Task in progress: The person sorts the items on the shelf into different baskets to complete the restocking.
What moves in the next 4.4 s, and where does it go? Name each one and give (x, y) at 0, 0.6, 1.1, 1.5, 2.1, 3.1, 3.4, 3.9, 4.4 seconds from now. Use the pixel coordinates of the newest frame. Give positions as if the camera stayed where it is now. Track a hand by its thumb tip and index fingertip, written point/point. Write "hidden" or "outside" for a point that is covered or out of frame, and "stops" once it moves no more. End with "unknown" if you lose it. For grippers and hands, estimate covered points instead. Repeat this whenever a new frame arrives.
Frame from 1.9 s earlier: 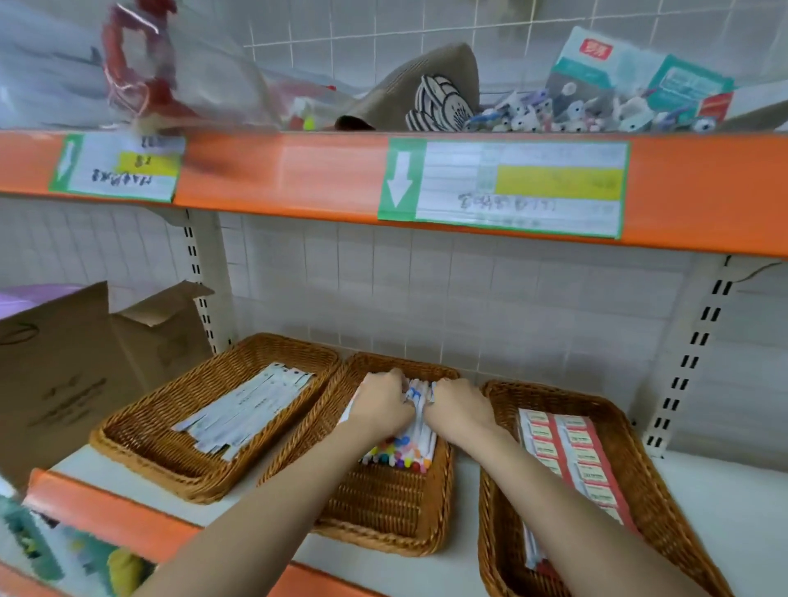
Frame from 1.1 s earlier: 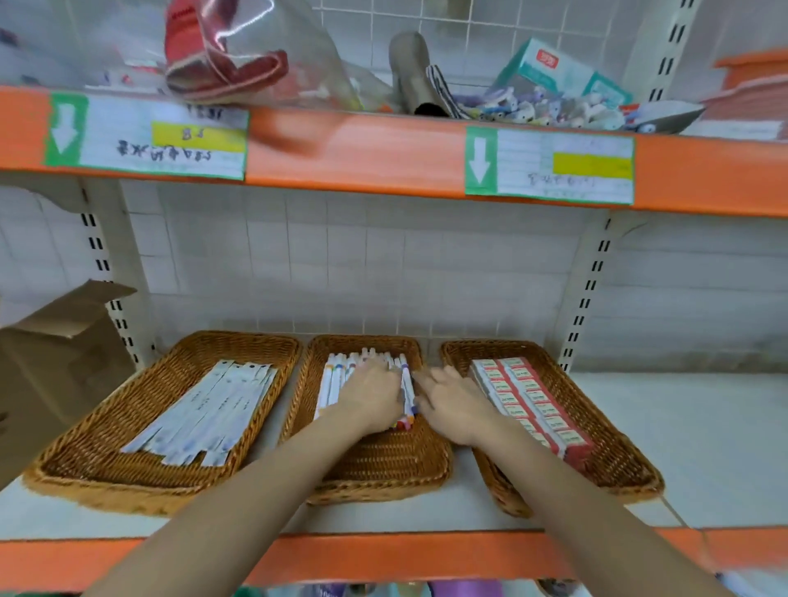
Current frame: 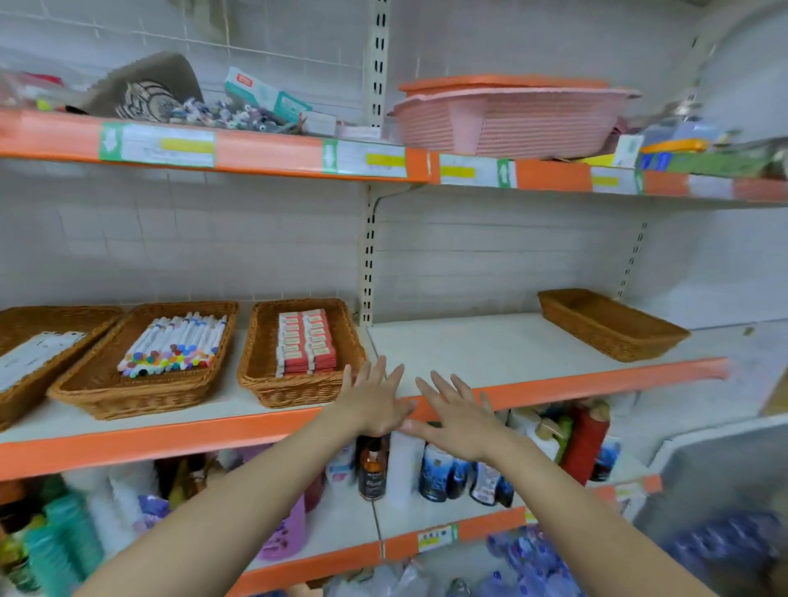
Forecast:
white packaged ruler: hidden hidden hidden hidden hidden (588, 317) (588, 317) (587, 304) (606, 297)
white packaged ruler: hidden hidden hidden hidden hidden (604, 327) (610, 326) (611, 312) (611, 308)
left hand: (415, 398)/(400, 359) (500, 361)/(483, 333) (559, 354)/(537, 332) (624, 337)/(603, 316) (615, 317)/(595, 301) (603, 323)/(582, 320) (603, 327)/(582, 326) (597, 315)/(582, 313) (606, 301)/(603, 305)
right hand: (402, 422)/(416, 374) (497, 373)/(506, 342) (564, 361)/(566, 334) (635, 342)/(630, 322) (620, 317)/(614, 301) (609, 331)/(605, 332) (615, 335)/(617, 333) (615, 319)/(610, 309) (614, 309)/(605, 303)

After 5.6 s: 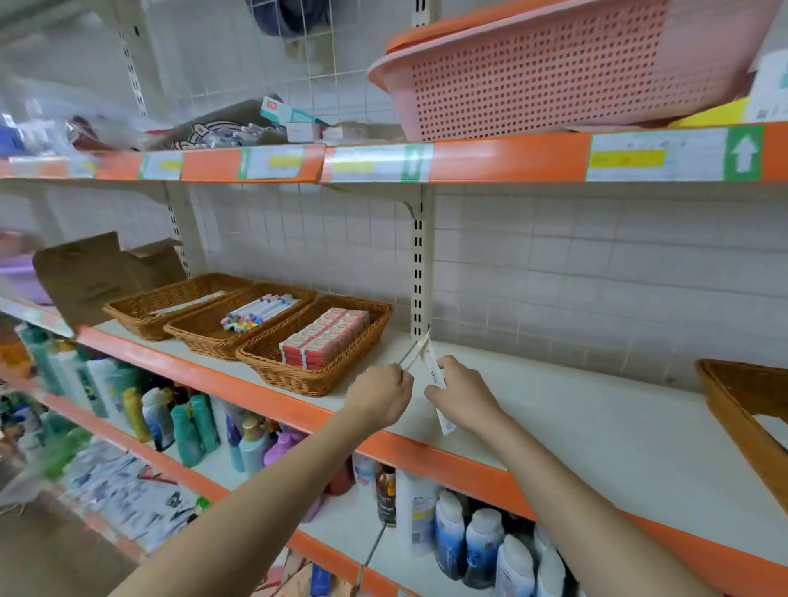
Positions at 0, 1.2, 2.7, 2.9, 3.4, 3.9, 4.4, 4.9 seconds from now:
white packaged ruler: (408, 361) (211, 312) (194, 289) (191, 291) hidden hidden hidden hidden
white packaged ruler: (437, 383) (247, 322) (204, 282) (200, 290) hidden hidden hidden hidden
left hand: (403, 368)/(394, 392) (215, 321)/(196, 327) (187, 290)/(186, 293) (189, 294)/(189, 296) (184, 294)/(192, 293) (189, 320)/(206, 306) (228, 337)/(251, 317) (326, 347)/(348, 326)
right hand: (429, 385)/(435, 374) (234, 317)/(250, 313) (194, 292)/(208, 284) (189, 299)/(203, 296) (179, 304)/(202, 301) (171, 333)/(207, 313) (215, 346)/(254, 325) (311, 359)/(351, 336)

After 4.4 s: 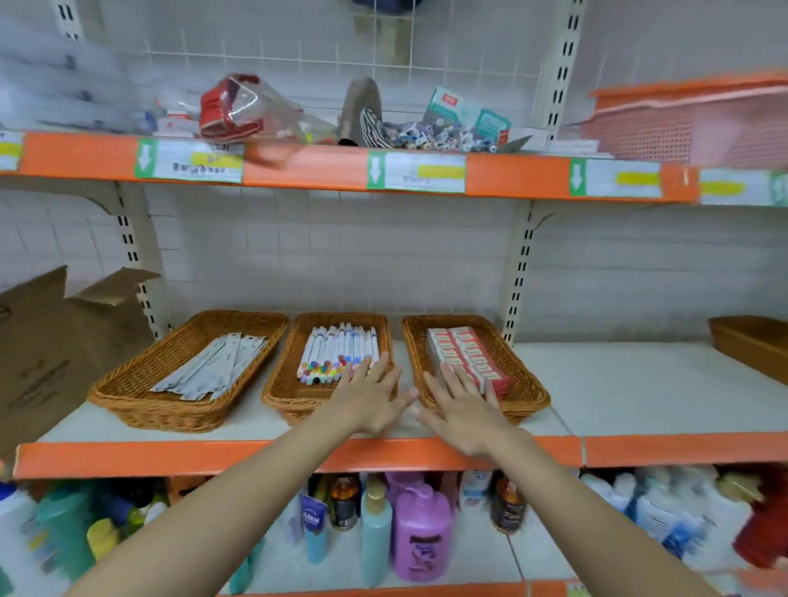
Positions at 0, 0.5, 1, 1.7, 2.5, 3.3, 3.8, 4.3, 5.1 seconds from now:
white packaged ruler: hidden hidden hidden hidden outside outside outside outside (765, 380)
white packaged ruler: hidden hidden hidden hidden hidden hidden outside outside (751, 372)
left hand: (415, 389)/(401, 359) (537, 372)/(519, 345) (710, 401)/(670, 369) outside/(762, 338) outside/(774, 341) outside/(774, 363) outside/(783, 341) outside/(778, 336) (734, 383)/(742, 394)
right hand: (412, 405)/(424, 368) (530, 388)/(541, 354) (711, 419)/(702, 377) outside outside outside outside outside (766, 380)/(746, 371)

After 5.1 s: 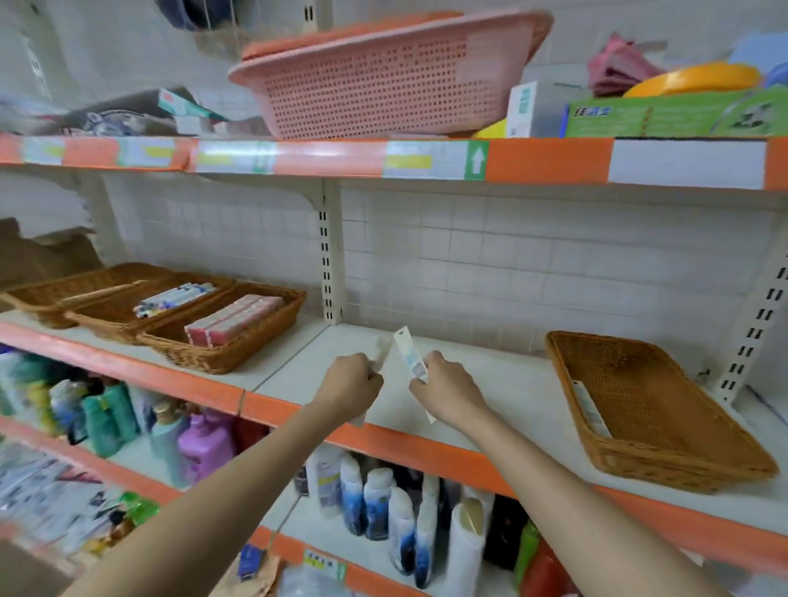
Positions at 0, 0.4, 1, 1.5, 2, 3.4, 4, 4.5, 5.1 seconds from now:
white packaged ruler: (374, 369) (269, 365) (212, 306) (115, 294) (82, 280) (103, 290) hidden hidden hidden
white packaged ruler: (416, 369) (320, 369) (253, 309) (162, 301) (110, 274) (109, 288) hidden hidden hidden
left hand: (369, 371)/(363, 381) (268, 376)/(255, 383) (217, 313)/(216, 317) (123, 303)/(117, 306) (95, 289)/(83, 292) (102, 293)/(114, 291) (103, 287)/(117, 285) (90, 335)/(120, 313) (172, 363)/(206, 332)
right hand: (417, 378)/(426, 370) (321, 377)/(333, 367) (248, 311)/(261, 302) (155, 308)/(166, 299) (118, 281)/(109, 296) (100, 285)/(120, 289) (79, 294)/(112, 282) (61, 349)/(115, 322) (144, 376)/(200, 346)

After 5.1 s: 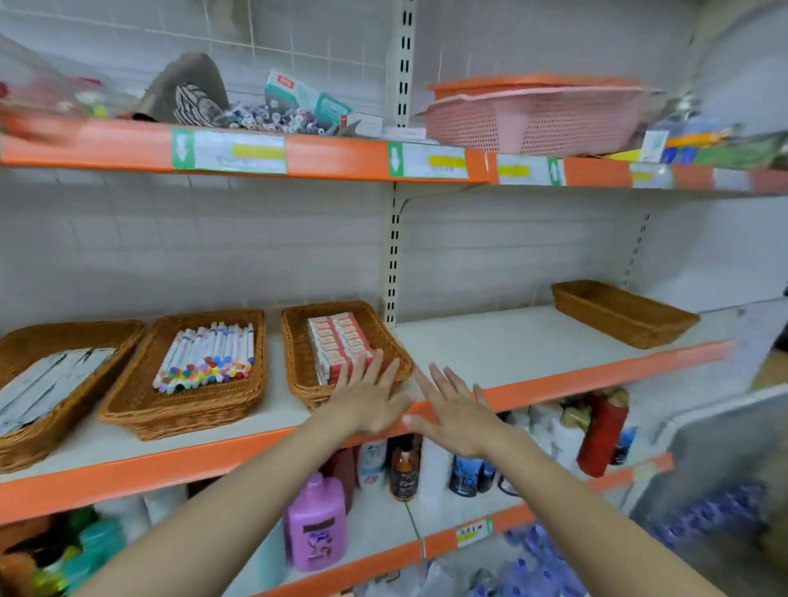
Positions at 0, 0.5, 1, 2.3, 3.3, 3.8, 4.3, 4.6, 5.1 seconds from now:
white packaged ruler: hidden hidden hidden hidden (596, 310) (611, 293) (573, 315) (538, 338) (470, 344)
white packaged ruler: hidden hidden hidden (614, 330) (638, 307) (634, 302) (605, 311) (573, 341) (504, 347)
left hand: (413, 392)/(396, 355) (484, 352)/(468, 325) (581, 347)/(553, 323) (608, 306)/(590, 308) (609, 316)/(592, 307) (611, 290)/(605, 290) (577, 315)/(565, 316) (542, 343)/(529, 341) (478, 351)/(458, 346)
right hand: (403, 415)/(417, 367) (485, 365)/(492, 333) (590, 351)/(585, 325) (610, 316)/(601, 308) (633, 307)/(618, 288) (629, 299)/(615, 281) (602, 307)/(582, 293) (571, 336)/(549, 325) (501, 342)/(481, 326)

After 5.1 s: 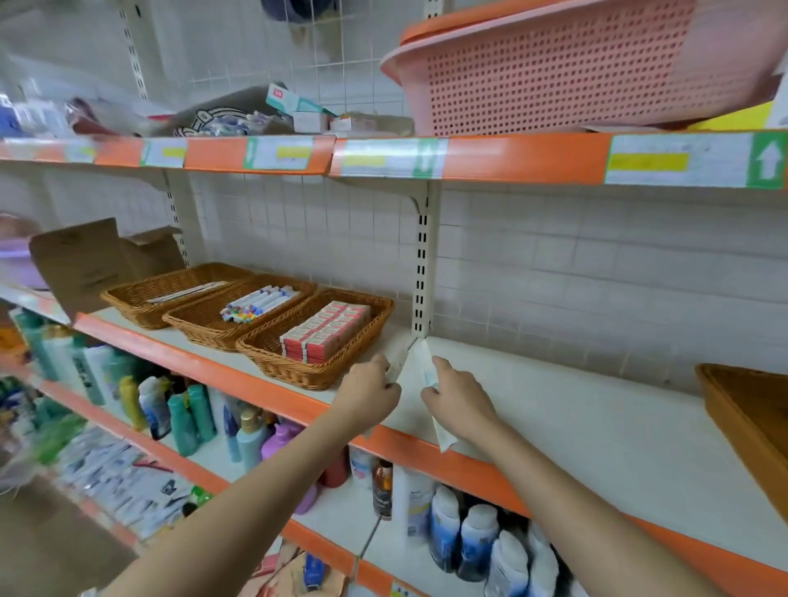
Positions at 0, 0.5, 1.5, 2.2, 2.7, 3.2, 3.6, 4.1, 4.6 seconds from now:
white packaged ruler: (394, 370) (343, 335) (215, 296) (182, 279) (178, 276) (181, 276) (185, 291) hidden hidden
white packaged ruler: (433, 393) (367, 351) (234, 304) (192, 290) (179, 282) (191, 283) (177, 286) hidden hidden
left hand: (390, 380)/(384, 367) (339, 337)/(341, 329) (209, 303)/(213, 297) (176, 283)/(181, 278) (167, 282)/(176, 279) (176, 283)/(178, 285) (183, 291)/(194, 282) (163, 285)/(184, 284) (171, 303)/(194, 289)
right hand: (429, 385)/(433, 359) (360, 340)/(364, 317) (228, 295)/(241, 278) (189, 283)/(199, 272) (178, 279)/(193, 269) (193, 286)/(207, 270) (188, 282)/(180, 289) (201, 294)/(207, 295) (189, 299)/(200, 300)

